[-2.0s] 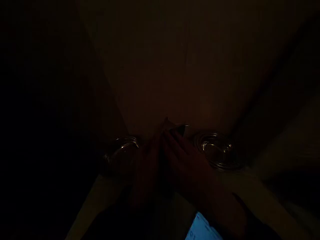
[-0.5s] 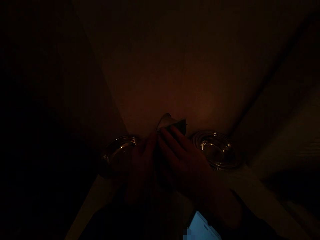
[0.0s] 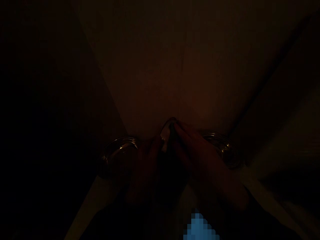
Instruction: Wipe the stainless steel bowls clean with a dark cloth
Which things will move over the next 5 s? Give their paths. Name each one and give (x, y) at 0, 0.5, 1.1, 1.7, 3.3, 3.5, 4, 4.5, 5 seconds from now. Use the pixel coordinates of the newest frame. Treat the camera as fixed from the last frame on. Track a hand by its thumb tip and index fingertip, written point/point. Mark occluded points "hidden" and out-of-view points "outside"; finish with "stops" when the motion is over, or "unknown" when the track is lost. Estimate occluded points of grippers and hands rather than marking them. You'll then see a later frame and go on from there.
stainless steel bowl: (166, 140) (160, 138) (161, 139) (164, 142) (163, 141) (163, 141) (158, 138) (157, 136) (164, 138)
dark cloth: (173, 167) (170, 157) (169, 164) (171, 169) (174, 168) (173, 169) (171, 159) (167, 161) (170, 165)
left hand: (161, 134)/(166, 138) (153, 132)/(159, 132) (155, 132)/(161, 132) (160, 134)/(166, 138) (154, 131)/(159, 136) (153, 130)/(160, 136) (151, 129)/(158, 133) (154, 131)/(157, 133) (164, 134)/(168, 139)
right hand: (175, 143)/(173, 125) (163, 158)/(157, 140) (166, 155)/(160, 137) (173, 144)/(169, 130) (177, 140)/(174, 123) (177, 141)/(173, 123) (168, 156)/(159, 139) (168, 155)/(158, 140) (175, 148)/(166, 132)

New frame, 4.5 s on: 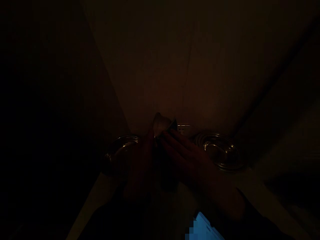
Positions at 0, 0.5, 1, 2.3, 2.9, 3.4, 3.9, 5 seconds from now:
stainless steel bowl: (159, 136) (166, 139) (171, 141) (170, 140) (165, 137) (170, 139) (163, 137) (174, 143)
dark cloth: (168, 161) (171, 165) (177, 166) (175, 168) (172, 166) (175, 167) (170, 167) (179, 170)
left hand: (155, 132)/(159, 133) (166, 135)/(170, 139) (171, 138)/(176, 145) (166, 135)/(171, 143) (160, 135)/(164, 135) (169, 138)/(174, 139) (157, 137)/(163, 134) (173, 141)/(178, 141)
right hand: (170, 155)/(160, 140) (177, 149)/(168, 132) (183, 140)/(177, 125) (181, 144)/(175, 129) (171, 155)/(162, 140) (182, 141)/(175, 128) (170, 156)/(161, 142) (186, 139)/(178, 127)

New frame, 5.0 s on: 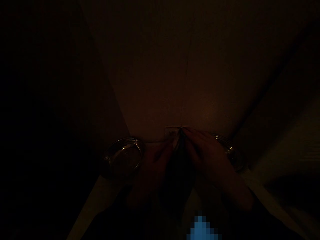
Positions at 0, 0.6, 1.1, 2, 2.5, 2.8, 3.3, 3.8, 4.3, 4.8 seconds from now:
stainless steel bowl: (175, 145) (172, 144) (169, 139) (172, 145) (170, 140) (169, 137) (168, 140) (169, 139) (167, 145) (164, 138)
dark cloth: (180, 172) (176, 170) (172, 165) (177, 171) (175, 165) (172, 167) (173, 172) (172, 169) (175, 172) (172, 168)
left hand: (174, 143)/(179, 143) (172, 140)/(176, 140) (167, 138)/(171, 136) (169, 140)/(173, 144) unknown
right hand: (186, 141)/(179, 129) (182, 144)/(176, 131) (175, 153)/(167, 141) (183, 142)/(178, 130) (170, 157)/(162, 145) (172, 153)/(165, 141) (173, 155)/(167, 140) (171, 155)/(164, 143) (176, 150)/(169, 137) (168, 163)/(161, 153)

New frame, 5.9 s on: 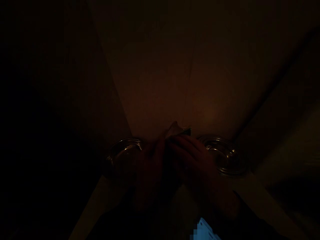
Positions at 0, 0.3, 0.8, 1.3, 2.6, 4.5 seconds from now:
dark cloth: (173, 167) (178, 173) (176, 170) (174, 165) (178, 167) (174, 168)
left hand: (163, 137)/(168, 141) (164, 140)/(170, 146) (163, 137)/(168, 143) (156, 135)/(162, 143) (160, 137)/(164, 143) (165, 144)/(167, 141)
right hand: (174, 156)/(169, 144) (185, 144)/(177, 132) (179, 151)/(171, 139) (174, 161)/(165, 147) (176, 156)/(168, 144) (172, 157)/(166, 144)

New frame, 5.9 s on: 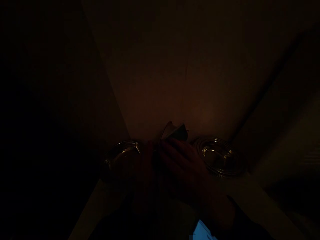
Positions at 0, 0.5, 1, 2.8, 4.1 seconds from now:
dark cloth: (173, 161) (184, 171) (172, 166) (172, 172) (178, 178)
right hand: (166, 168)/(158, 151) (190, 144)/(185, 131) (179, 155)/(171, 143) (170, 162)/(162, 150) (181, 147)/(174, 138)

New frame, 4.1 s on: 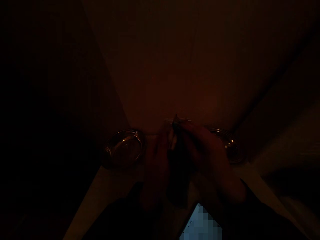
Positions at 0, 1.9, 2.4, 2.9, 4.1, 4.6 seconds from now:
stainless steel bowl: (172, 139) (164, 132) (167, 133) (170, 135) (172, 134) (174, 134)
dark cloth: (179, 165) (177, 161) (174, 162) (179, 164) stops
left hand: (165, 135)/(171, 133) (157, 129)/(166, 131) unknown
right hand: (183, 136)/(175, 126) (167, 156)/(160, 147) (168, 155)/(161, 145) (178, 143)/(170, 132) (181, 141)/(173, 129) (182, 139)/(175, 127)

